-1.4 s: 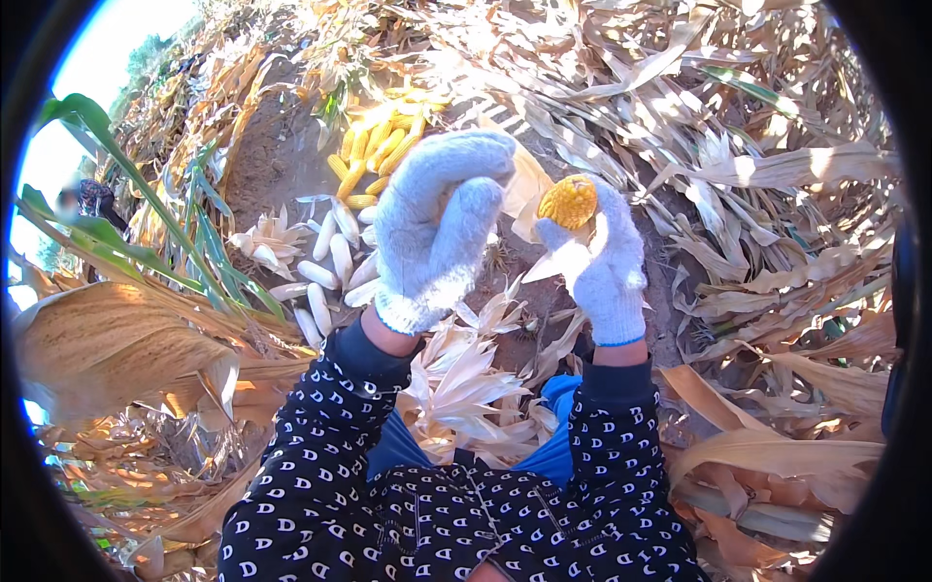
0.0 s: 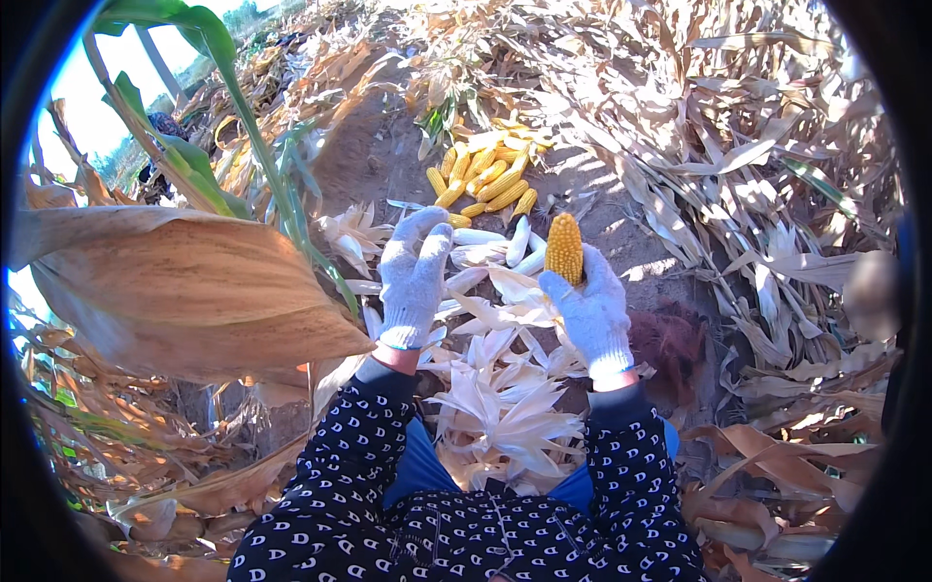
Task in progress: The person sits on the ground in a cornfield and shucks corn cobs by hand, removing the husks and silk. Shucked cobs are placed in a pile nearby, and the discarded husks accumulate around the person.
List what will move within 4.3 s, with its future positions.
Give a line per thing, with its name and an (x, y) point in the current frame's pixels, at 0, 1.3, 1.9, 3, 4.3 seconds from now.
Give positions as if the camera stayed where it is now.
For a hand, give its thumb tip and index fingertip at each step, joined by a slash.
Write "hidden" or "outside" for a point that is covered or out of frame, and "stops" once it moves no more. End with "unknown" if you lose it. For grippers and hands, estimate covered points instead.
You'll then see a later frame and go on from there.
plump yellow corn cob: (564, 252) (501, 282) (502, 300) (490, 287) (469, 196)
pale corn husk: (520, 298) (505, 359) (496, 388) (469, 418) hidden
left hand: (447, 235)/(441, 213) (503, 254)/(507, 257) (505, 267)/(508, 266) (428, 221)/(464, 238) (368, 226)/(386, 223)
right hand: (545, 278)/(565, 249) (484, 331)/(504, 267) (480, 355)/(490, 324) (454, 403)/(453, 377) (482, 211)/(478, 211)

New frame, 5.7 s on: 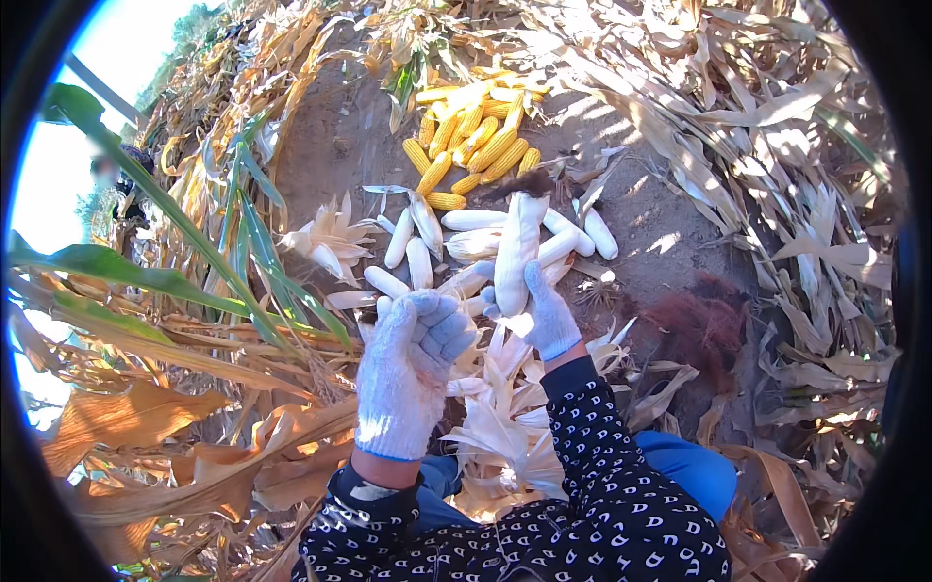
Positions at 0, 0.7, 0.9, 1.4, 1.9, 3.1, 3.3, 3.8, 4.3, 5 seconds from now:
long tapered ear of corn: (518, 250) (565, 363) (539, 377) (555, 360) (557, 344) (593, 329) (620, 314) (605, 341) (584, 340) (606, 327)
tuft of reddish-brown corn silk: (530, 183) (474, 259) (454, 254) (434, 238) (417, 233) (417, 246) (341, 252) (490, 268) (461, 255) (389, 256)
left hand: (402, 304)/(428, 301) (506, 309)/(518, 280) (493, 311)/(516, 283) (479, 284)/(479, 265) (452, 269)/(452, 262) (341, 261)/(350, 254) (274, 271)/(276, 264) (514, 320)/(483, 273) (471, 289)/(458, 268) (402, 291)/(399, 267)
right hand: (530, 264)/(499, 255) (568, 404)/(579, 329) (554, 411)/(545, 355) (574, 404)/(575, 344) (577, 404)/(589, 340) (621, 379)/(621, 329) (641, 361)/(637, 317) (627, 374)/(628, 323) (614, 385)/(613, 332) (632, 371)/(630, 328)

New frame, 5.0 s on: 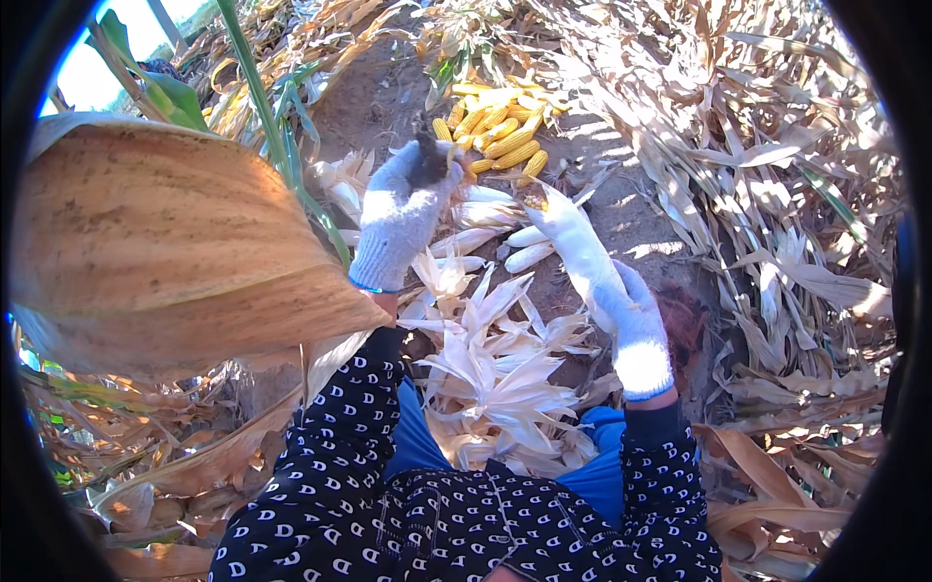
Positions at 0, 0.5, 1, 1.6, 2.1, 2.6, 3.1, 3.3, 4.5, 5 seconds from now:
long tapered ear of corn: (580, 253) (559, 266) (561, 255) (600, 243) (627, 243) (578, 242) (746, 282) (765, 291) (568, 247) (560, 246)
tuft of reddish-brown corn silk: (430, 164) (495, 206) (457, 183) (409, 180) (531, 231) (648, 265) (715, 289) (683, 315) hidden hidden
left hand: (449, 166)/(450, 153) (512, 220)/(509, 215) (467, 179)/(463, 174) (389, 152)/(390, 142) (499, 171)/(554, 194) (553, 241)/(565, 235) (514, 201)/(520, 192) (530, 210)/(535, 200) (531, 211)/(545, 206) (522, 224)/(528, 216)
right hand: (597, 284)/(598, 260) (573, 308)/(584, 269) (581, 294)/(593, 261) (621, 277)/(606, 262) (625, 289)/(604, 257) (564, 282)/(570, 253) (744, 287)/(747, 281) (760, 291)/(760, 287) (550, 295)/(585, 261) (542, 292)/(582, 260)

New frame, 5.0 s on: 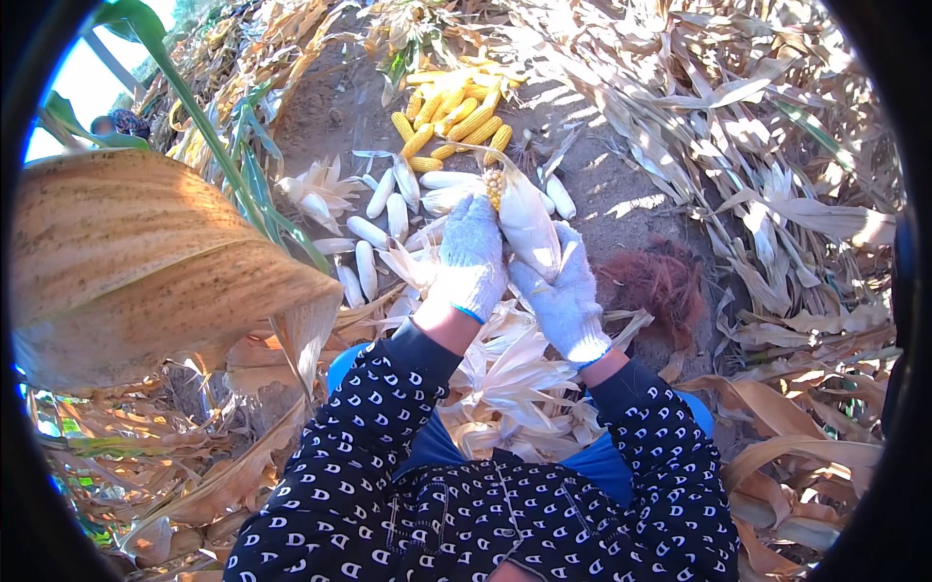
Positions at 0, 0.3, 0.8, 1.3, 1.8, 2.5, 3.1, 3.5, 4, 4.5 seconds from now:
long tapered ear of corn: (524, 218) (532, 215) (564, 224) (570, 224) (575, 220) (546, 230) (525, 232) (514, 225) (516, 233) (544, 223)
pale corn husk: hidden hidden (528, 217) (522, 223) (516, 251) (521, 307) (521, 313) (528, 312) (537, 312) (525, 265)
left hand: (482, 203)/(487, 193) (498, 214)/(491, 188) (499, 195)/(509, 193) (469, 182)/(497, 180) (447, 197)/(496, 190) (538, 237)/(519, 195) (494, 197)/(505, 193) (478, 204)/(482, 196) (496, 185)/(512, 191) (511, 193)/(515, 196)
right hand: (510, 269)/(548, 229) (517, 246)/(549, 211) (569, 212)/(539, 201) (588, 201)/(542, 182) (574, 198)/(553, 191) (525, 247)/(531, 207) (515, 252)/(520, 216) (517, 249)/(512, 221) (521, 256)/(509, 229) (531, 224)/(530, 210)

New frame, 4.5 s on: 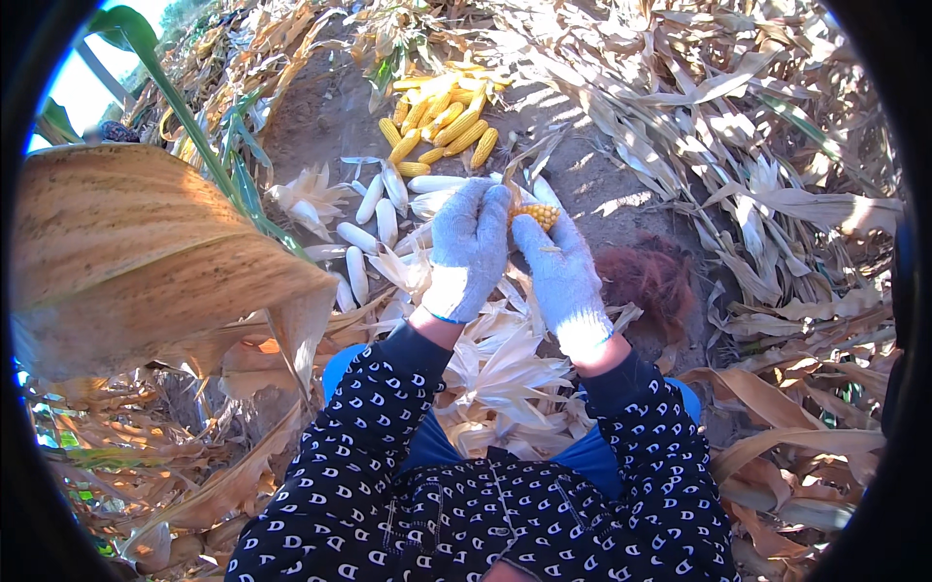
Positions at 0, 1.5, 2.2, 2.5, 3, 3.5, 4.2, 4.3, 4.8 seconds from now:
long tapered ear of corn: (530, 220) (614, 186) (536, 211) (519, 229) (443, 201) (448, 201) (478, 221) (474, 221) (449, 201)
pale corn husk: (513, 262) (472, 193) (494, 323) (511, 330) (499, 265) (485, 280) (485, 325) (481, 328) (484, 296)
left hand: (497, 192)/(502, 195) (368, 166)/(384, 175) (526, 216)/(528, 204) (531, 211)/(533, 203) (411, 151)/(435, 160) (453, 170)/(455, 175) (474, 185)/(486, 187) (465, 183)/(479, 184) (427, 157)/(457, 161)
right hand: (518, 221)/(517, 208) (654, 172)/(633, 168) (536, 213)/(542, 189) (537, 224)/(537, 206) (524, 262)/(519, 232) (545, 254)/(542, 224) (473, 294)/(493, 225) (470, 304)/(481, 242) (506, 274)/(518, 202)

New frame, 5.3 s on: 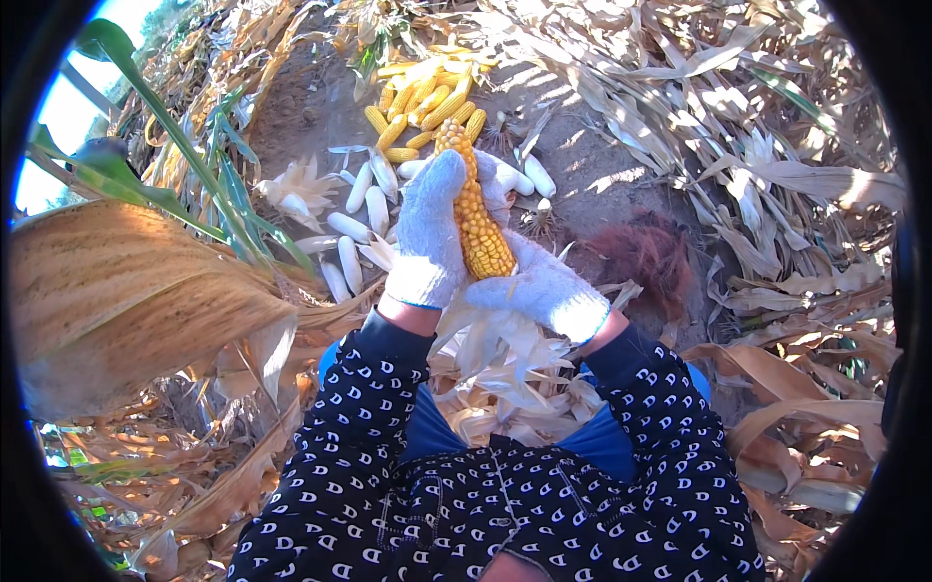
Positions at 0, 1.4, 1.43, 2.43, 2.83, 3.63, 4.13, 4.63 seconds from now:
long tapered ear of corn: (473, 207) (429, 199) (429, 199) (515, 180) (519, 176) (533, 224) hidden hidden
left hand: (452, 153)/(473, 155) (350, 155)/(414, 154) (354, 157)/(417, 155) (478, 179)/(484, 178) (432, 162)/(441, 167) (476, 196)/(491, 209) (355, 167)/(416, 165) (441, 181)/(456, 182)
right hand: (465, 295)/(462, 237) (491, 250)/(473, 253) (501, 236)/(474, 245) (535, 212)/(511, 206) (564, 187)/(517, 199) (538, 230)/(528, 243) (465, 185)/(476, 152) (593, 158)/(592, 154)

